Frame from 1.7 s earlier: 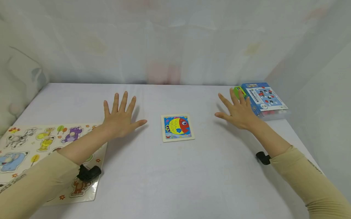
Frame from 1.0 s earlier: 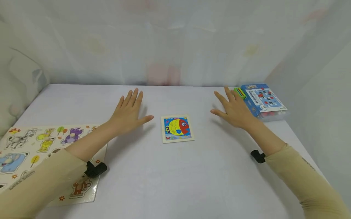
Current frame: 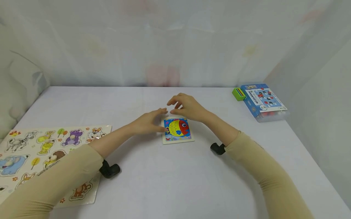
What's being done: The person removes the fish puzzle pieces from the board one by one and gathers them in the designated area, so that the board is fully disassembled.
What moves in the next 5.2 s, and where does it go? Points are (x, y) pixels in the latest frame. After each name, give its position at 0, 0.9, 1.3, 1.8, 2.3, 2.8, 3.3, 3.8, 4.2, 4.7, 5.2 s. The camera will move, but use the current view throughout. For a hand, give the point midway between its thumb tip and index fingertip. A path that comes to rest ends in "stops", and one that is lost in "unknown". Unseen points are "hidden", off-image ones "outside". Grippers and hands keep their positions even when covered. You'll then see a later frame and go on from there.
right hand: (165, 110) (163, 122) (162, 123) (162, 124) (162, 124) (162, 124) (161, 123) (162, 122) (162, 120) (163, 119) (168, 114)

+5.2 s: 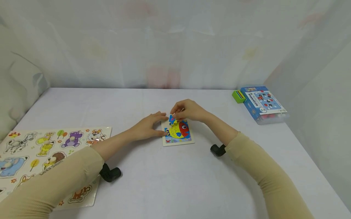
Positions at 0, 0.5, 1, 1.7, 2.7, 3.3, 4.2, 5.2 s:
blue corner puzzle piece: (173, 119) (191, 114) (200, 117) (202, 121) stops
right hand: (168, 116) (186, 111) (195, 113) (196, 118) (197, 119) (195, 116) (178, 117) (170, 125)

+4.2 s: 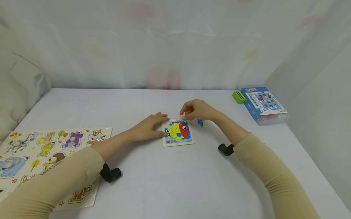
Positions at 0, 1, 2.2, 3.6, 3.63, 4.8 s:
right hand: (178, 117) (170, 126) (170, 127) (170, 125) (170, 125) (171, 119)

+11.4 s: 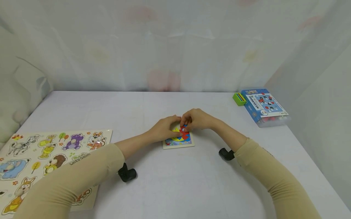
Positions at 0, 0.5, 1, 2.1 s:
red and blue fish-eye puzzle piece: (184, 127) (184, 127) (184, 125) (190, 121)
right hand: (180, 130) (179, 129) (180, 125) (185, 118)

